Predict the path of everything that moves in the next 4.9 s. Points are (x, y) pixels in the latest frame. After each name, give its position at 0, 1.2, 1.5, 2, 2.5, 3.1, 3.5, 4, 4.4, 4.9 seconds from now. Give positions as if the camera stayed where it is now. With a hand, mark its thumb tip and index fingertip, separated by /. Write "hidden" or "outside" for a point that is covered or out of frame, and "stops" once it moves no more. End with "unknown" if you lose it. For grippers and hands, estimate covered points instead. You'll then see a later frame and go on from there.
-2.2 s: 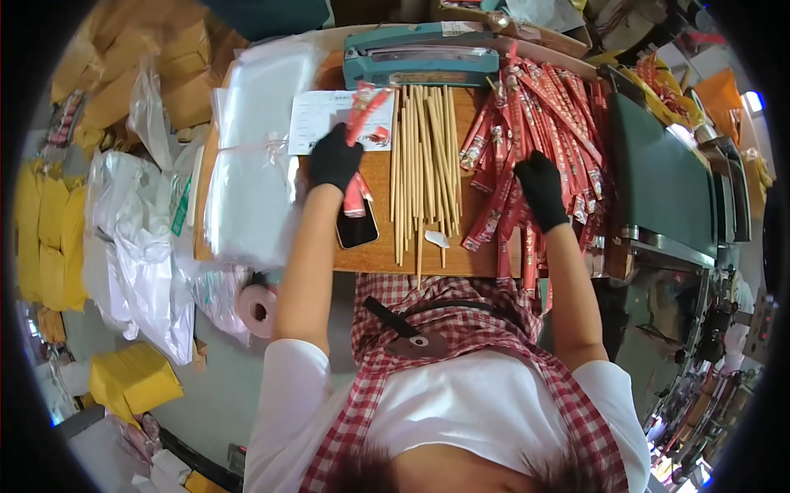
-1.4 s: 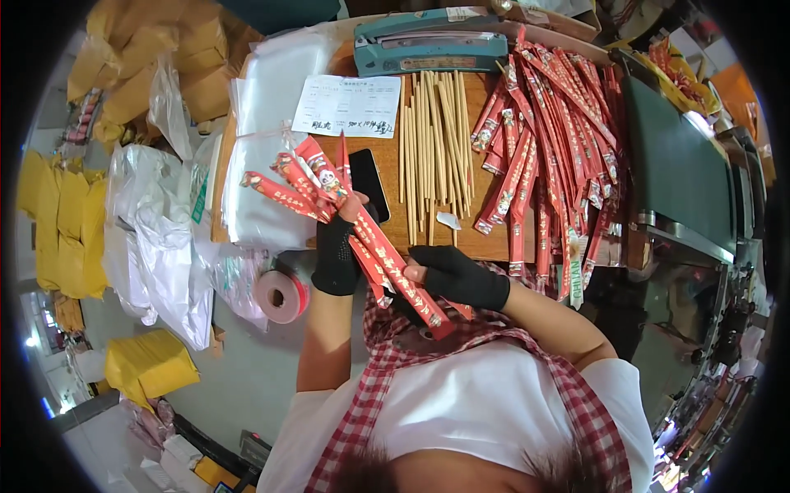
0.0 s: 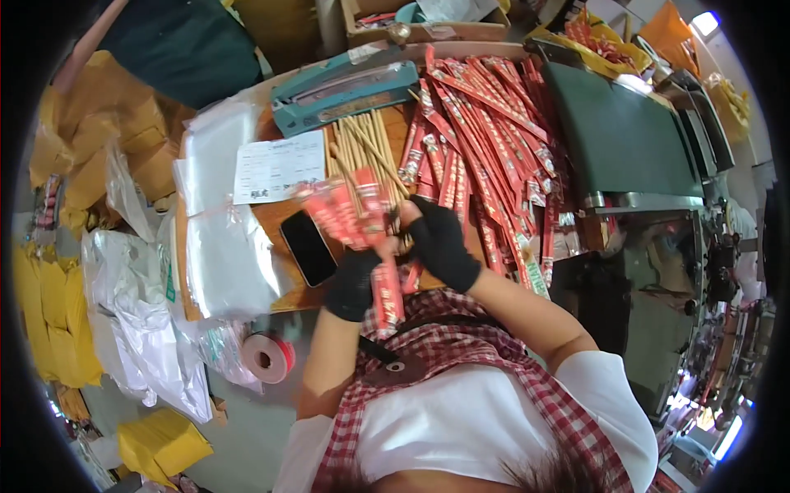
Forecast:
bunch of red chopstick wrappers: (360, 224) (289, 173) (262, 159) (233, 179) (243, 163) (385, 219) (342, 217) (269, 178) (207, 231) (264, 197)
left hand: (386, 241)/(383, 211) (298, 173)/(302, 176) (265, 140)/(267, 145) (248, 164)/(255, 167) (244, 156)/(248, 161) (390, 212)/(415, 201) (359, 200)/(360, 201) (264, 171)/(273, 171) (236, 218)/(228, 221) (281, 173)/(281, 172)
right hand: (406, 206)/(409, 225) (402, 298)/(397, 288) (411, 198)/(408, 213) (394, 314)/(393, 307) (381, 277)/(380, 279) (394, 204)/(408, 190) (474, 152)/(485, 144) (423, 264)/(418, 250) (424, 249)/(436, 244) (370, 285)/(374, 277)

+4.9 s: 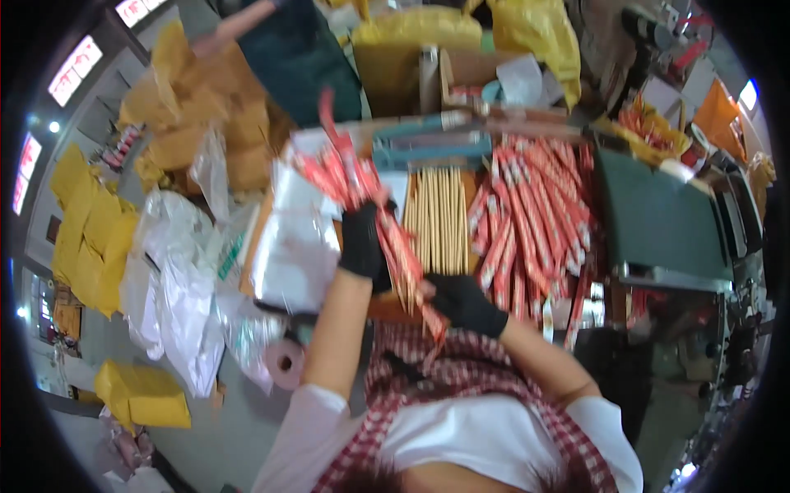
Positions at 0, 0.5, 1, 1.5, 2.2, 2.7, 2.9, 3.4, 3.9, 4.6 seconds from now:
bunch of red chopstick wrappers: (364, 203) (315, 171) (280, 199) (432, 241) (421, 204) (359, 176) (364, 176) (392, 188) (371, 181) (446, 346)
long red wrapper strip: hidden hidden hidden hidden (483, 289) (442, 313) (448, 317) stops
pair of bamboo chopsticks: hidden (395, 228) (460, 236) hidden hidden hidden hidden hidden hidden hidden
left hand: (382, 191)/(381, 192) (321, 151)/(322, 158) (300, 202)/(296, 205) (426, 258)/(420, 246) (441, 192)/(447, 193) (370, 156)/(370, 161) (368, 156)/(366, 159) (408, 180)/(400, 172) (380, 163)/(380, 171) (413, 338)/(426, 321)
right hand: (423, 293)/(427, 292) (475, 268)/(474, 270) (521, 263)/(528, 281) (526, 239)/(532, 236) (477, 267)/(466, 268) (469, 325)/(466, 318) (497, 272)/(493, 273) (450, 309)/(448, 297) (475, 244)/(472, 252) (479, 323)/(479, 311)

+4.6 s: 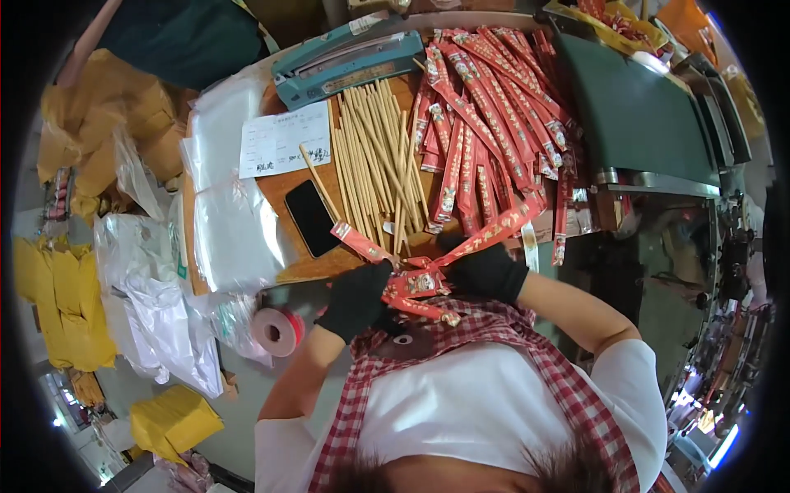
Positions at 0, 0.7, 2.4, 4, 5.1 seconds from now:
bunch of red chopstick wrappers: (417, 286) (454, 139) (601, 5) outside hidden
yellow plastic bag of wrapper scraps: (610, 27) (610, 27) (620, 25) (600, 12) (615, 9)
left hand: (378, 283)/(388, 260) (467, 191)/(472, 154) (584, 2)/outside outside (403, 93)/(404, 67)
right hand: (448, 252)/(445, 237) (470, 166)/(477, 119) (624, 34)/(622, 27) (596, 10)/(594, 1) (654, 5)/outside

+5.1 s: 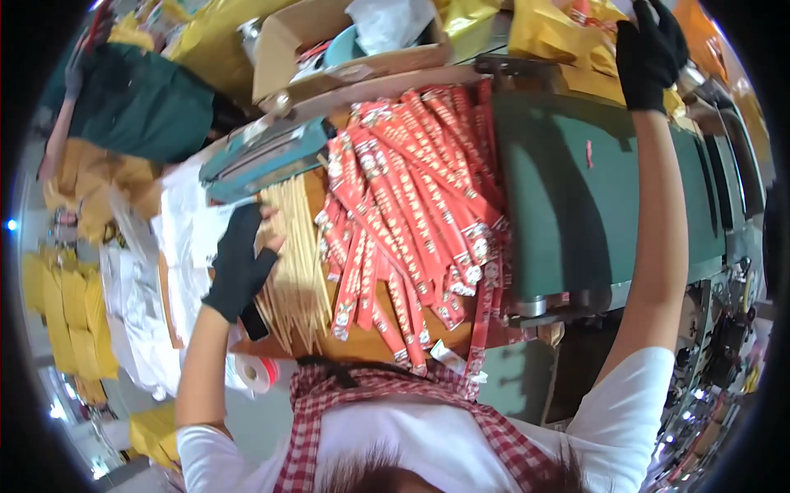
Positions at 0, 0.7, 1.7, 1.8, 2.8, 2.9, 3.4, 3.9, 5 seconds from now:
bunch of red chopstick wrappers: hidden (288, 309) (288, 338) (286, 333) (238, 329) (218, 303) (202, 239) (159, 255) (211, 303)
yellow plastic bag of wrapper scraps: (580, 43) (562, 47) stops
pair of bamboo chopsticks: hidden hidden (281, 303) (277, 302) (266, 294) (266, 294) hidden hidden hidden
pair of bamboo chopsticks: hidden hidden hidden hidden hidden hidden (238, 301) (201, 312) (248, 336)
left hand: (276, 238)/(273, 210) (264, 286)/(287, 285) (296, 351)/(309, 359) (292, 357)/(306, 365) (246, 331)/(263, 319) (226, 309)/(241, 275) (198, 229)/(205, 232) (148, 247)/(156, 247) (203, 289)/(211, 298)
right hand: (638, 28)/outside (318, 344)/(326, 327) (289, 307)/(295, 301) (284, 295)/(291, 294) (326, 178)/(332, 163) (263, 205)/(274, 187) (281, 346)/(278, 335) (237, 330)/(255, 329) (302, 219)/(324, 210)

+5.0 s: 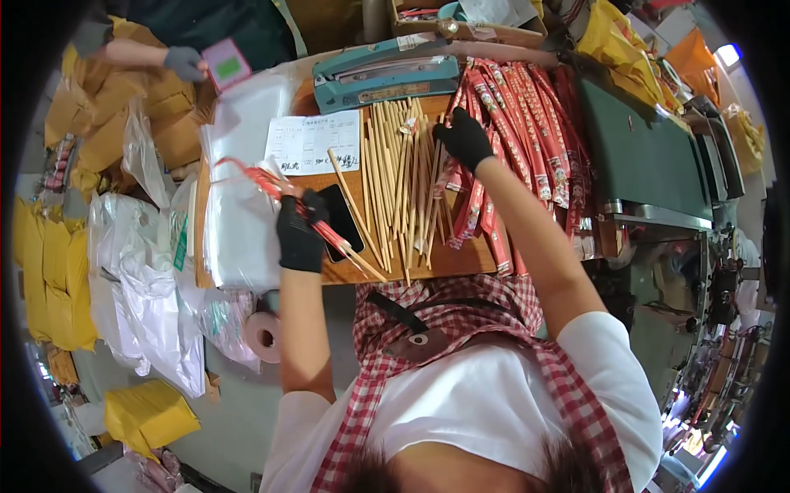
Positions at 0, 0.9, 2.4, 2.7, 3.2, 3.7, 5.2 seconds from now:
bunch of red chopstick wrappers: (294, 203) (351, 196) (381, 238) (364, 236) (339, 260) (336, 229) (305, 141)
pair of bamboo chopsticks: (339, 244) (389, 245) (431, 180) (388, 179) (395, 142) (386, 146) (386, 146)
left hand: (288, 186)/(296, 198) (355, 189)/(362, 184) (388, 250)/(402, 257) (370, 238)/(383, 248) (359, 279)/(353, 279) (355, 235)/(355, 232) (314, 134)/(315, 137)
right hand: (428, 126)/(441, 127) (383, 203)/(377, 185) (449, 139)/(427, 135) (403, 162)/(409, 163) (404, 97)/(402, 106) (466, 151)/(482, 143) (368, 217)/(374, 207)

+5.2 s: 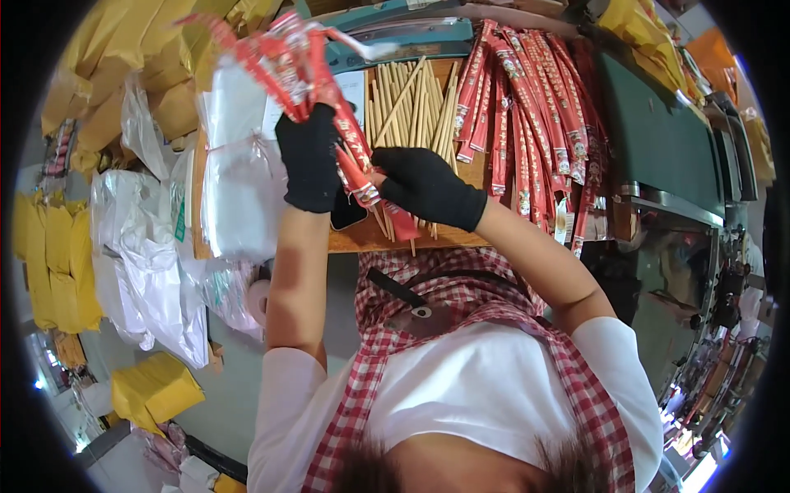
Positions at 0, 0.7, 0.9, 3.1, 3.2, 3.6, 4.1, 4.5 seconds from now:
bunch of red chopstick wrappers: (309, 99) (287, 106) (191, 172) (215, 130) (202, 137) (349, 133) (360, 129) (298, 145)
pair of bamboo chopsticks: hidden (355, 161) (425, 200) hidden hidden hidden hidden hidden
pair of bamboo chopsticks: hidden hidden hidden (405, 181) (416, 137) (428, 129) stops
red-wrapped pair of chopsticks: hidden hidden hidden (457, 157) (457, 157) (453, 171) (393, 164) (361, 186)
left hand: (319, 91)/(320, 94) (297, 95)/(299, 96) (199, 158)/(204, 160) (219, 113)/(228, 112) (239, 115)/(248, 115) (371, 136)/(368, 133) (382, 123)/(382, 126) (292, 133)/(297, 144)
right hand: (377, 181)/(384, 171) (374, 191)/(381, 194) (434, 220)/(443, 224) (424, 242)/(429, 246) (436, 201)/(442, 206) (448, 167)/(461, 166) (411, 210)/(415, 194) (441, 293)/(440, 284)

